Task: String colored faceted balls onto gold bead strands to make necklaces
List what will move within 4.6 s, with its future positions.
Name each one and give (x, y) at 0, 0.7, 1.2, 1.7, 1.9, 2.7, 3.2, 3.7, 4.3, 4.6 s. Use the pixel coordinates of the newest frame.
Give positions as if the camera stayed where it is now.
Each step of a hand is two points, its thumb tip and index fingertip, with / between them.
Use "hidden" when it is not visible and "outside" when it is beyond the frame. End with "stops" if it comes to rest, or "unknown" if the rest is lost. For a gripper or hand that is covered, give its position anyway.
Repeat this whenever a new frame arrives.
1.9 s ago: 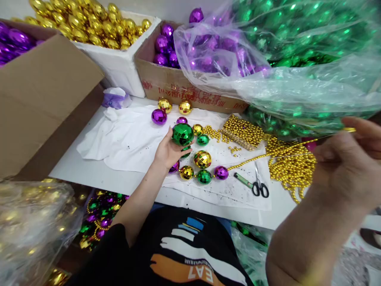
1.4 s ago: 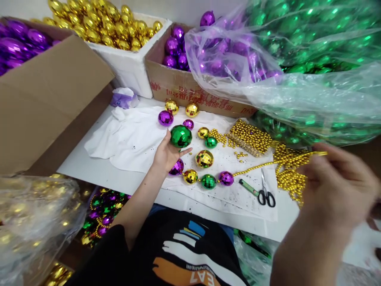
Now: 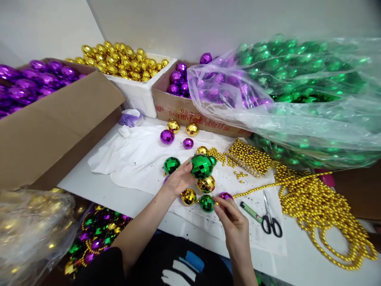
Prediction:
large green faceted ball: (202, 167) (199, 159) (193, 154) (197, 164) (196, 166) (186, 163) (178, 163) (161, 165) (209, 156) (235, 185)
long threading needle: (211, 197) (206, 184) (209, 188) (221, 188) (220, 188) (192, 186) (181, 183) (152, 187) (196, 144) hidden
left hand: (192, 164)/(198, 155) (192, 155)/(198, 153) (189, 152)/(196, 151) (193, 159)/(204, 162) (191, 161)/(205, 167) (171, 160)/(190, 166) (164, 160)/(183, 163) (139, 165)/(159, 168) (198, 129)/(211, 130) (253, 121)/(273, 118)
right hand: (214, 205)/(212, 200) (211, 195)/(207, 191) (215, 191)/(214, 196) (229, 194)/(224, 190) (224, 196)/(219, 192) (196, 191)/(191, 187) (185, 187)/(178, 184) (156, 189)/(149, 191) (234, 164)/(230, 155) (271, 145)/(257, 153)

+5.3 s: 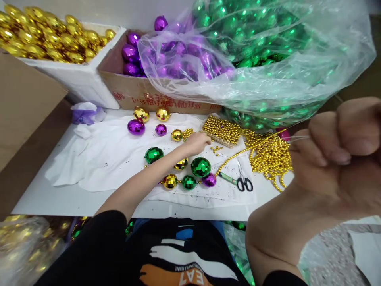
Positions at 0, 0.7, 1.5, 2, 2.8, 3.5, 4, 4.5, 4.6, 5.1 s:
large purple faceted ball: (136, 127) (136, 127) (136, 127) (136, 127) (137, 126) (163, 136) (173, 140) (183, 148) (181, 149) (180, 146)
long threading needle: hidden (251, 142) (208, 152) (194, 122) (227, 121) (192, 165) (188, 163) (191, 169) (190, 169) (193, 163)
tiny gold spacer bead: hidden (215, 137) (189, 132) (207, 132) hidden hidden hidden hidden hidden hidden
left hand: (206, 144)/(210, 147) (213, 138)/(214, 138) (187, 133)/(188, 128) (206, 131)/(202, 132) (133, 117)/(141, 119) (147, 129)/(165, 131) (159, 136)/(168, 135) (169, 146)/(175, 143) (168, 146)/(175, 143) (166, 141)/(180, 142)
right hand: outside/(329, 120) (253, 150)/(247, 151) (221, 168)/(216, 168) (212, 139)/(210, 132) (229, 145)/(226, 145) (204, 172)/(201, 174) (198, 174)/(196, 177) (196, 178)/(195, 179) (195, 178)/(194, 179) (200, 167)/(198, 167)

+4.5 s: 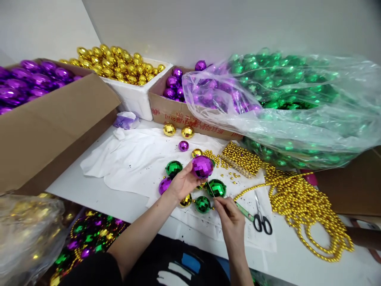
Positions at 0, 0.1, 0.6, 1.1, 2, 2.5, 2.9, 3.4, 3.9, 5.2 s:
large purple faceted ball: (202, 167) (201, 167) (201, 164) (200, 164) (195, 163) (195, 164) (195, 164) (194, 163) (193, 163) (188, 162)
long threading needle: (210, 189) (209, 189) (216, 184) (215, 177) hidden hidden hidden hidden hidden hidden
left hand: (194, 162)/(200, 160) (193, 161)/(199, 161) (191, 157)/(203, 161) (189, 157)/(205, 161) (184, 158)/(201, 160) (184, 159)/(201, 160) (184, 159)/(200, 160) (183, 159)/(198, 159) (183, 160)/(198, 158) (180, 159)/(196, 158)
right hand: (215, 200)/(212, 201) (214, 200)/(212, 201) (224, 190)/(222, 190) (219, 187)/(214, 181) (212, 186)/(210, 177) (211, 182)/(208, 174) (213, 179)/(207, 171) (212, 180)/(206, 172) (212, 181)/(208, 173) (206, 179)/(201, 180)

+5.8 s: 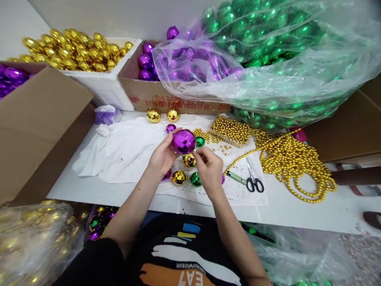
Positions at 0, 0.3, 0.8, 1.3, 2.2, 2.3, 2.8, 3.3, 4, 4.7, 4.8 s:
large green faceted ball: (213, 161) (213, 161) (213, 161) (185, 160) (182, 159) stops
large purple faceted ball: (184, 141) (190, 144) (224, 170) (206, 161) (201, 163) stops
long threading needle: (194, 152) (173, 122) hidden hidden hidden (223, 155) (209, 158) (207, 160) (201, 127) (222, 120) (218, 124)
partly strung ball necklace: (189, 160) (189, 160) (189, 160) (167, 157) (161, 153) stops
tiny gold spacer bead: hidden hidden hidden hidden (213, 142) (201, 137) (185, 140) (185, 141) (214, 137) hidden hidden
left hand: (173, 133)/(180, 131) (169, 114)/(175, 105) (207, 152)/(213, 135) (172, 161)/(176, 155) (210, 143)/(213, 142) (199, 139)/(201, 136) (184, 140)/(183, 139) (184, 141)/(183, 141) (211, 130)/(207, 133) (204, 137)/(201, 134) (203, 134)/(200, 132)
right hand: (194, 153)/(194, 160) (207, 147)/(202, 137) (281, 109)/(260, 113) (358, 119)/(336, 114) (251, 161)/(244, 159) (242, 164)/(235, 162) (226, 168)/(220, 168) (224, 171)/(218, 171) (217, 142)/(214, 146) (231, 149)/(228, 149) (230, 150)/(227, 152)

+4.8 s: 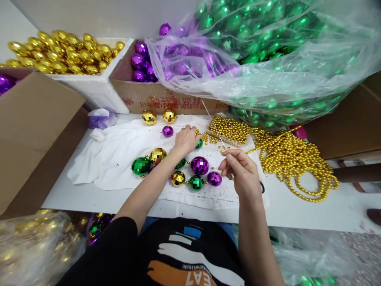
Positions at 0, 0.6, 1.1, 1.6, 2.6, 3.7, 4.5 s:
small gold faceted ball: hidden (185, 125) (181, 136) (177, 137) (176, 137) (186, 145) (189, 149)
long threading needle: (214, 126) (205, 154) (210, 157) (200, 160) (200, 164) (204, 168) (196, 160)
left hand: (200, 136)/(197, 133) (178, 118)/(186, 122) (176, 130)/(183, 127) (172, 132)/(179, 131) (169, 134)/(178, 130) (183, 146)/(187, 139) (181, 142)/(191, 144)
right hand: (228, 153)/(225, 154) (221, 167)/(216, 165) (223, 178)/(218, 174) (219, 183)/(213, 179) (218, 186)/(212, 181) (217, 174)/(214, 177) (204, 165)/(194, 157)

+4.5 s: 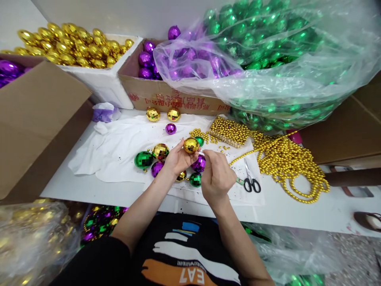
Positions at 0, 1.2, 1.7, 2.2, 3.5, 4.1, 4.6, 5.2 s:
small gold faceted ball: (191, 146) (201, 156) (229, 155) (219, 163) stops
small green faceted ball: (199, 141) (199, 141) (199, 141) (199, 141) (199, 141) (199, 141) (199, 134) (196, 131)
long threading needle: (201, 153) (202, 166) (241, 97) (330, 82) (209, 154) (220, 149) (213, 152) (209, 155)
tiny gold spacer bead: hidden hidden hidden hidden (195, 133) (223, 161) hidden hidden
left hand: (185, 138)/(195, 141) (198, 151)/(203, 144) (245, 111)/(251, 115) (228, 155)/(231, 159) (194, 133)/(195, 132) (197, 133)/(198, 131) (202, 128)/(200, 130) (192, 125)/(194, 127)
right hand: (208, 158)/(200, 150) (204, 165)/(203, 168) (235, 138)/(230, 138) (276, 141)/(269, 142) (219, 169)/(215, 166) (224, 162)/(221, 166) (222, 169)/(219, 173) (216, 171)/(214, 175)

